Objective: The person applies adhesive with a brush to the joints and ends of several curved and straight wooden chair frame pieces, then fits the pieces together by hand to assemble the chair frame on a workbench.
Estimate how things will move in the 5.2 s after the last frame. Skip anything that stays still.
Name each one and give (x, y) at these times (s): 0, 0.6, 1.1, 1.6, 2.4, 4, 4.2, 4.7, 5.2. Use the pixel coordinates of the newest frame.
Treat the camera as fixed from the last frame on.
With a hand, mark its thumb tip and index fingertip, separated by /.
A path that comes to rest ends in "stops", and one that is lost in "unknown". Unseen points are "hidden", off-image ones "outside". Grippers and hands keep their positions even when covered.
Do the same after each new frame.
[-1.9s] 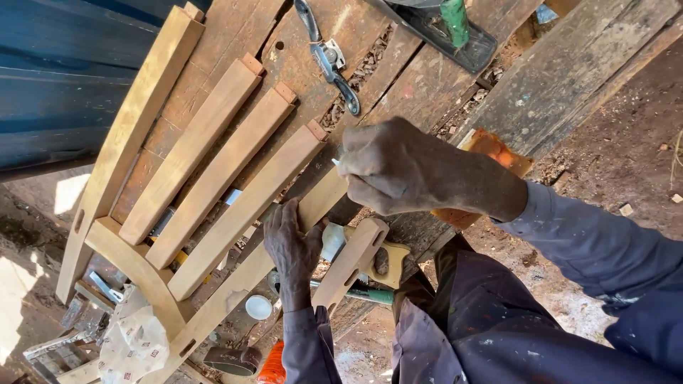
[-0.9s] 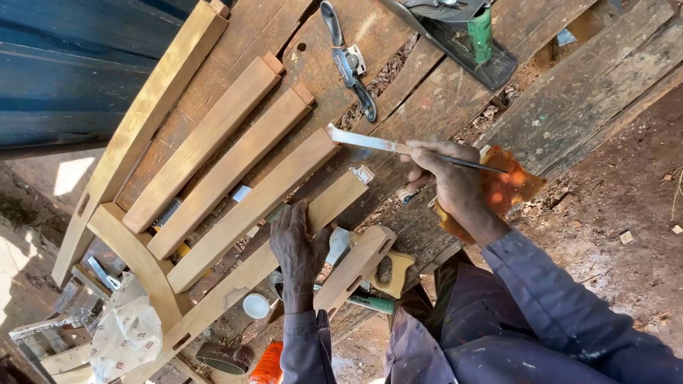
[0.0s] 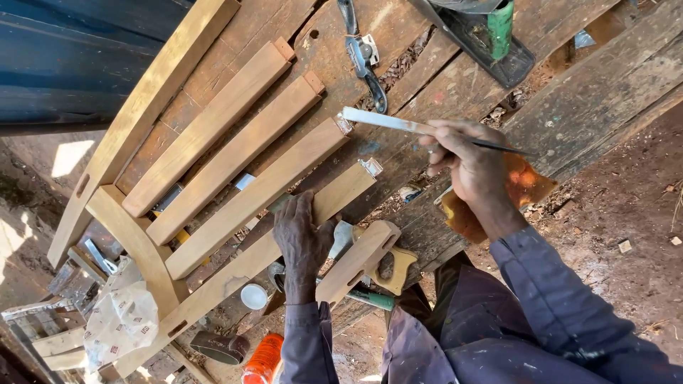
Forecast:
flat metal glue spreader blade: (429, 130) (427, 135) (461, 125) outside outside hidden (387, 250) (471, 140) (433, 107)
left hand: (341, 217)/(313, 195) (346, 216)/(322, 195) (340, 245)/(319, 230) outside (278, 365)/(250, 377) (324, 348)/(319, 345) (327, 311)/(321, 309) (326, 204)/(301, 193) (327, 167)/(297, 146)
right hand: (439, 133)/(432, 123) (420, 136)/(418, 126) (504, 204)/(485, 139) outside outside unknown

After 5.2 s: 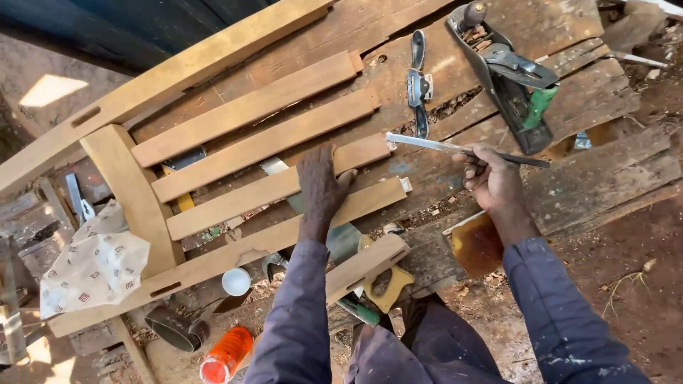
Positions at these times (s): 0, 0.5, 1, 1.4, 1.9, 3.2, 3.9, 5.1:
flat metal glue spreader blade: (466, 150) (462, 139) (459, 138) (453, 142) hidden (454, 206) (469, 205) (442, 158)
wooden chair slat with tenons: (280, 186) (281, 187) (279, 188) (296, 184) (295, 178) (273, 182) (275, 184) (256, 210)
left hand: (355, 176)/(334, 149) (356, 176)/(336, 149) (355, 175)/(335, 148) (351, 178)/(321, 154) (352, 176)/(335, 153) (352, 179)/(323, 149) (353, 181)/(326, 150) (335, 198)/(316, 168)
right hand: (478, 148)/(468, 150) (472, 137)/(462, 133) (471, 137)/(462, 132) (448, 138)/(443, 124) unknown

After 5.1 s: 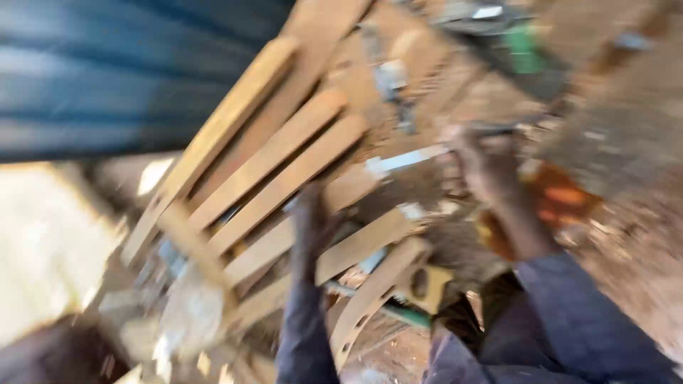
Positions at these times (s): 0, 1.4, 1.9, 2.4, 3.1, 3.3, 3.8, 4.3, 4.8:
flat metal glue spreader blade: (448, 147) (373, 155) (360, 146) (364, 138) (387, 148) (384, 159) (387, 173) (380, 175) (397, 221)
wooden chair slat with tenons: (299, 226) (321, 214) (315, 207) (316, 201) (331, 206) (325, 214) (327, 221) (325, 223) (327, 247)
left hand: (360, 205)/(336, 180) (271, 254)/(265, 254) (263, 265)/(253, 270) (257, 264)/(264, 271) (260, 272)/(264, 272) (257, 268)/(261, 271) (261, 273)/(265, 272) stops
right hand: (460, 125)/(463, 144) (384, 198)/(362, 169) (375, 184)/(357, 161) (376, 175)/(358, 151) (399, 188)/(379, 158) (391, 192)/(375, 169) (390, 214)/(381, 184) (382, 217)/(377, 182) (392, 254)/(389, 229)

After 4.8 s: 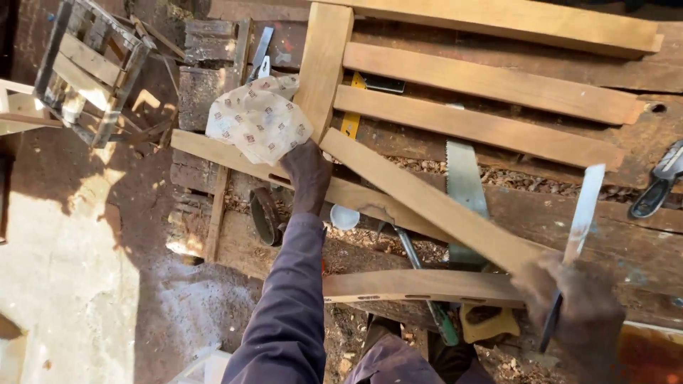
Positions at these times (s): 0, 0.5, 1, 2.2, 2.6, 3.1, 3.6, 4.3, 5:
flat metal glue spreader blade: (570, 256) outside (615, 262) (285, 376) (295, 294) (297, 308) (349, 305) outside outside
wooden chair slat with tenons: (438, 208) (507, 172) (460, 214) outside outside outside outside outside outside
left hand: (309, 161)/(315, 164) (327, 155)/(317, 150) (463, 213)/(456, 214) outside outside outside outside outside outside
right hand: (519, 273)/(546, 253) (646, 245)/(658, 231) (577, 301)/(602, 273) outside/(279, 355) (287, 299)/(274, 292) (288, 296)/(295, 312) (360, 299)/(351, 300) outside outside

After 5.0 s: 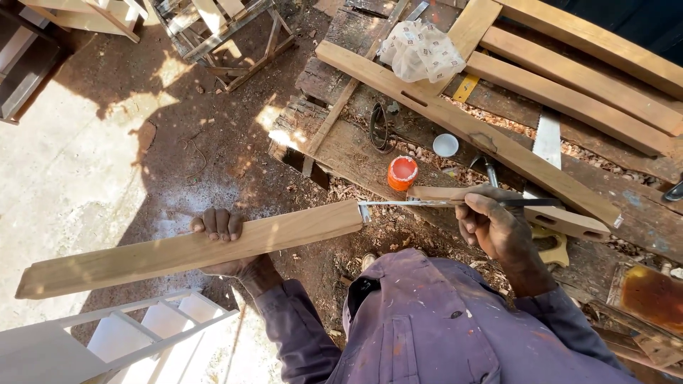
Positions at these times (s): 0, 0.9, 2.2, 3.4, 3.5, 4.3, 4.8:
flat metal glue spreader blade: (457, 203) (478, 187) (514, 193) (502, 189) (498, 191) (539, 183) (433, 169)
wooden chair slat with tenons: (197, 250) (295, 249) (337, 272) (353, 252) (353, 252) (347, 264) (326, 269)
left hand: (197, 267)/(195, 232) (321, 234)/(294, 218) (370, 258)/(348, 236) (383, 242)/(361, 222) (384, 242)/(363, 224) (376, 248)/(350, 235) (350, 258)/(327, 254)
right hand: (473, 200)/(457, 193) (505, 192)/(484, 181) (526, 196)/(514, 183) (525, 201)/(514, 183) (513, 201)/(507, 184) (550, 186)/(542, 177) (423, 171)/(423, 171)

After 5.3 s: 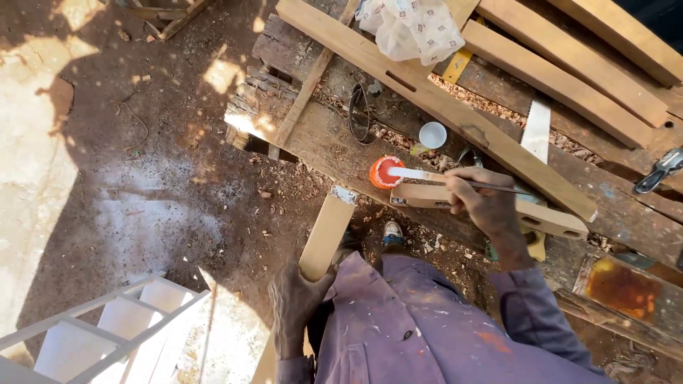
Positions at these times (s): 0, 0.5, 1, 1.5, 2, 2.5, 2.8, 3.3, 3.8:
flat metal glue spreader blade: (454, 180) (477, 193) (471, 194) (461, 197) (472, 201) (476, 208) (475, 200) (479, 213) (480, 218)
wooden chair slat with tenons: (305, 283) (319, 273) (332, 275) (334, 277) (344, 272) (348, 261) (351, 274) (358, 288) (359, 289)
left hand: (336, 268)/(311, 254) (358, 256)/(329, 241) (368, 263)/(342, 240) (371, 265)/(343, 234) (380, 261)/(350, 236) (371, 263)/(339, 243) (346, 245)/(368, 272) (347, 252)/(380, 285) (344, 255)/(382, 292)
right hand: (450, 179)/(444, 176) (494, 195)/(484, 189) (488, 198)/(478, 189) (484, 202)/(474, 195) (497, 211)/(488, 201) (500, 218)/(492, 210) (500, 209)/(490, 203) (489, 217)/(481, 211) (493, 227)/(487, 218)

